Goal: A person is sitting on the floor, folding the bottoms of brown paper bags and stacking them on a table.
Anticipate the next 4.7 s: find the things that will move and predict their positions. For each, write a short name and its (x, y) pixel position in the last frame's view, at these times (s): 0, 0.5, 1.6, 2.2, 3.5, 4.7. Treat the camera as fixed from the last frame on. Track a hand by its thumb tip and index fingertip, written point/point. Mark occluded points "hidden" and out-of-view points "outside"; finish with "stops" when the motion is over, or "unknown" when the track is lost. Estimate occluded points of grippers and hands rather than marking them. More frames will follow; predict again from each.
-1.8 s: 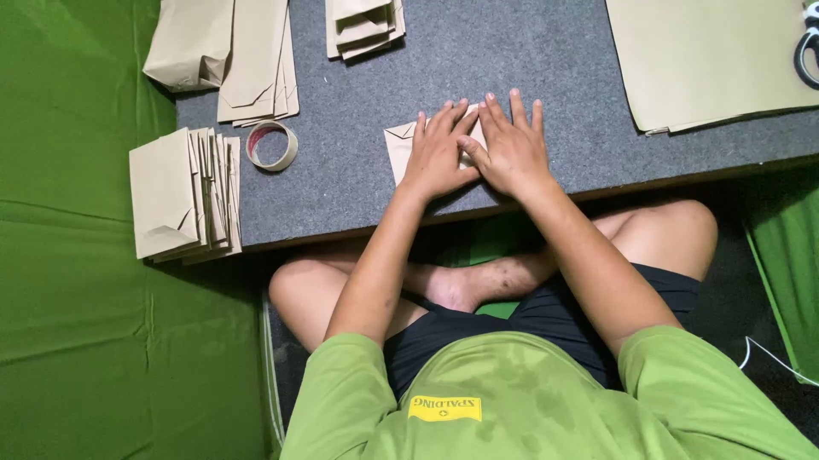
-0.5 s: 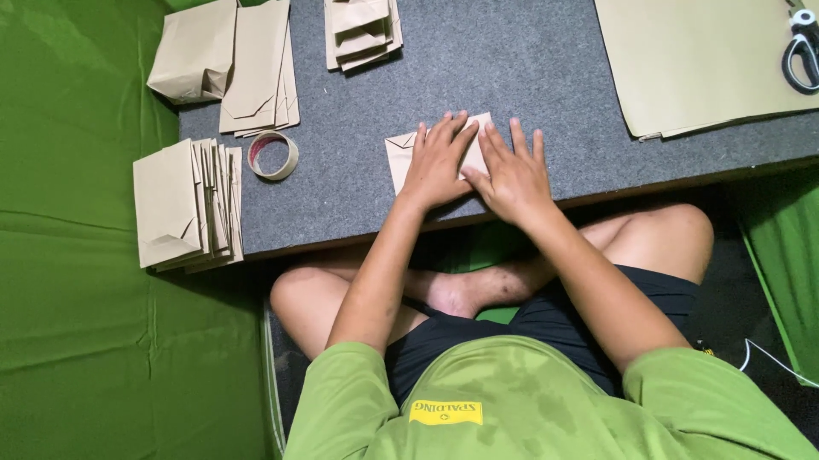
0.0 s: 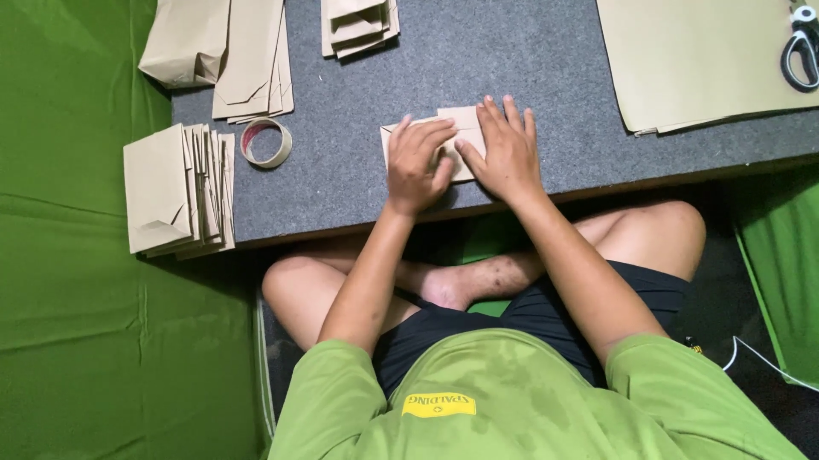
short folded brown paper bag: (438, 147) (442, 160) (421, 168) stops
left hand: (448, 154)/(458, 132) (404, 175)/(386, 150) (432, 140)/(411, 111) (442, 159)/(427, 125) (460, 158)/(441, 125) (458, 161)/(439, 125)
right hand: (458, 143)/(480, 109) (467, 136)/(498, 108) (453, 152)/(451, 139) (437, 150)/(439, 120) (463, 198)/(476, 156) (438, 134)/(455, 108)

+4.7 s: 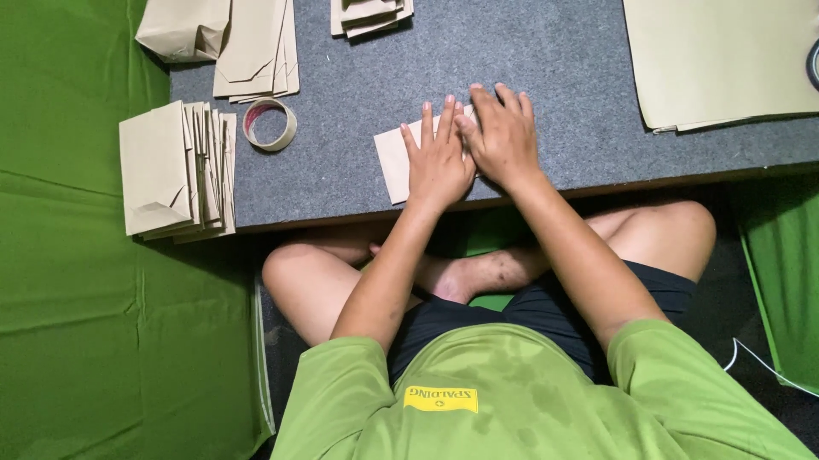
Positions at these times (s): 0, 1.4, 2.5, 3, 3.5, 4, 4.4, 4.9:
short folded brown paper bag: (433, 152) (433, 153) (438, 159) (432, 161) (338, 101) (148, 161) (103, 185) (107, 180)
left hand: (474, 146)/(456, 108) (469, 152)/(455, 108) (425, 164)/(394, 140) (393, 156)/(376, 141) (364, 150)/(372, 171) (183, 209)/(183, 215) (103, 235)/(92, 229) (112, 217)/(109, 209)
right hand: (459, 117)/(475, 91) (461, 119)/(485, 81) (484, 111)/(490, 86) (492, 109)/(496, 83) (535, 94)/(510, 80) (522, 93)/(498, 83) (516, 90)/(495, 80) (515, 89)/(493, 85)

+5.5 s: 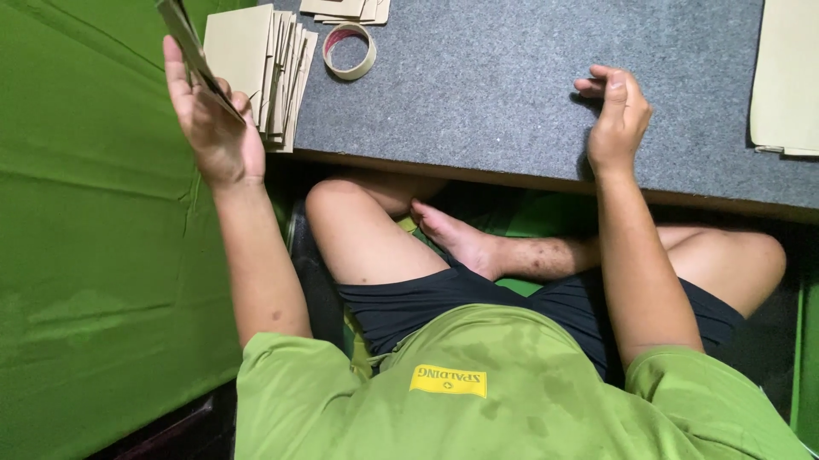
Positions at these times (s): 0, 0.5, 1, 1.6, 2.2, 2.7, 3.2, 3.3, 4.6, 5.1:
short folded brown paper bag: (198, 54) (178, 51) (199, 67) (225, 60) stops
long flat brown paper bag: (333, 6) (333, 6) (333, 6) (333, 6) (333, 6) outside outside outside (578, 31) (556, 55)
left hand: (200, 98)/(170, 34) (250, 92)/(248, 50) (230, 41)/(262, 23) (275, 40)/(310, 14) (368, 2)/outside outside outside outside (493, 92)/(493, 73) (501, 95)/(503, 76)
right hand: (621, 77)/(592, 70) (608, 81)/(589, 74) (604, 78)/(583, 75) (598, 79)/(581, 77) (576, 87)/(562, 90) (581, 87)/(562, 91) (589, 81)/(566, 91) (590, 81)/(566, 90) (561, 93)/(570, 85) (571, 94)/(575, 78)

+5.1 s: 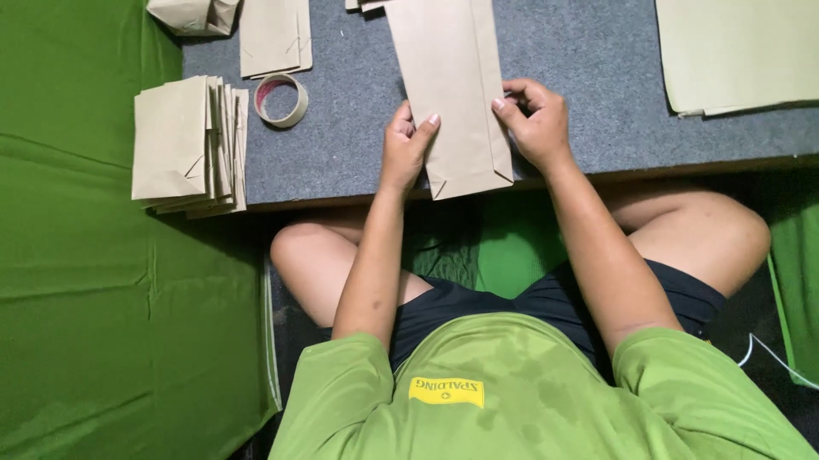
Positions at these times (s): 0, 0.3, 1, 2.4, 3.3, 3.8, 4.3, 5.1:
long flat brown paper bag: (453, 89) (457, 92) (470, 97) (460, 98) (457, 102) (461, 105) (493, 64) (500, 85)
left hand: (434, 120)/(433, 101) (427, 116)/(438, 108) (436, 125)/(445, 114) (431, 123)/(433, 106) (430, 123)/(431, 119) (431, 122)/(430, 120) (439, 105)/(446, 81) (447, 109)/(448, 91)
right hand: (499, 105)/(499, 89) (507, 104)/(507, 88) (507, 105)/(508, 90) (495, 107)/(495, 96) (494, 108)/(494, 101) (492, 111)/(496, 93) (525, 94)/(537, 78) (555, 89)/(555, 75)

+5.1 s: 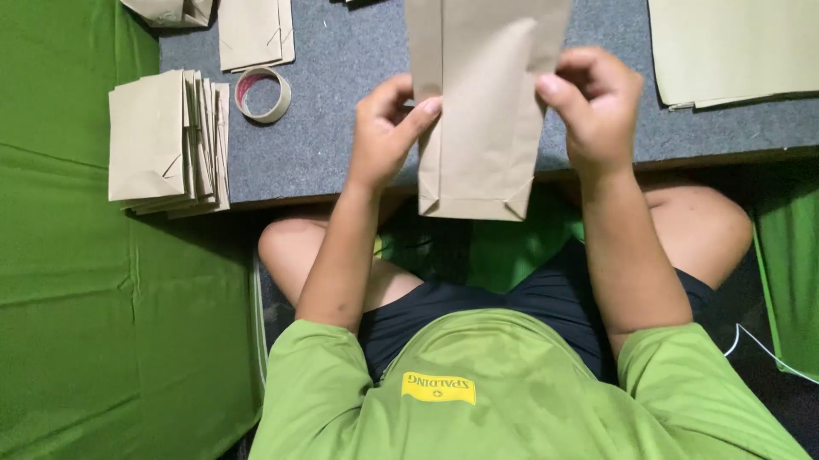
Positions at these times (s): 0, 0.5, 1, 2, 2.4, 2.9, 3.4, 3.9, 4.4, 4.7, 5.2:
long flat brown paper bag: (484, 87) (465, 89) (461, 92) (463, 91) (470, 89) (469, 92) (467, 90) (473, 90) (475, 93) (480, 98) (477, 87)
left hand: (435, 107)/(437, 88) (427, 68)/(429, 67) (434, 64)/(385, 13) (502, 133)/(491, 79) (497, 145)/(490, 79) (503, 141)/(494, 80) (491, 143)/(497, 78) (507, 143)/(499, 83) (512, 144)/(507, 79) (515, 149)/(510, 84) (512, 139)/(506, 80)
right hand: (547, 85)/(546, 70) (504, 76)/(503, 72) (496, 66)/(507, 29) (512, 158)/(513, 126) (496, 81)/(509, 53) (492, 34)/(502, 9) (495, 115)/(513, 86) (483, 8)/outside (523, 57)/(537, 22) (518, 122)/(522, 87) (520, 119)/(521, 91)

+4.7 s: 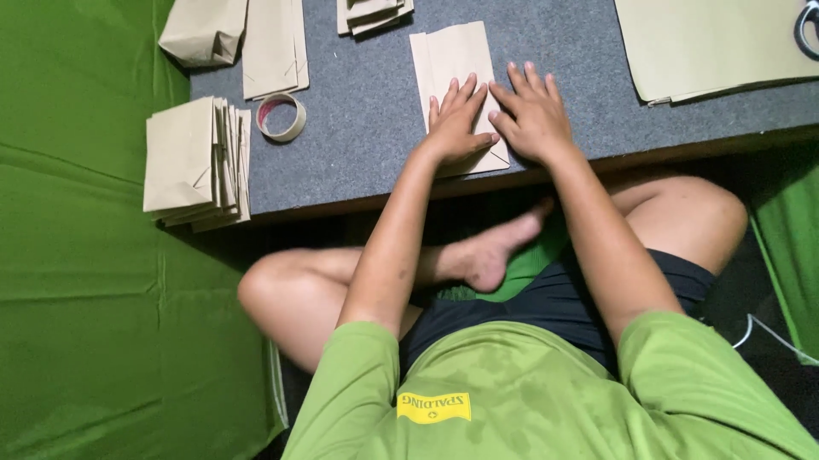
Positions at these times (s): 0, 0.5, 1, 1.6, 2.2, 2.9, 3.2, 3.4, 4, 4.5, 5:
long flat brown paper bag: (459, 100) (454, 89) (454, 89) (452, 89) (452, 91) (450, 91) (450, 92) (450, 93) (452, 97) (454, 82) (460, 85)
left hand: (496, 142)/(484, 85) (490, 130)/(479, 80) (487, 128)/(477, 79) (484, 122)/(478, 81) (483, 125)/(472, 82) (482, 124)/(473, 79) (482, 125)/(473, 79) (482, 126)/(472, 80) (420, 127)/(411, 98) (445, 152)/(430, 115) (450, 145)/(432, 124)
right hand: (492, 112)/(493, 84) (494, 110)/(492, 87) (491, 108)/(491, 85) (481, 101)/(487, 76) (454, 21)/outside (458, 36)/(466, 10) (459, 37)/(466, 12) (459, 36)/(465, 12) (459, 35)/(466, 12) (407, 133)/(424, 107) (385, 72)/(410, 43)

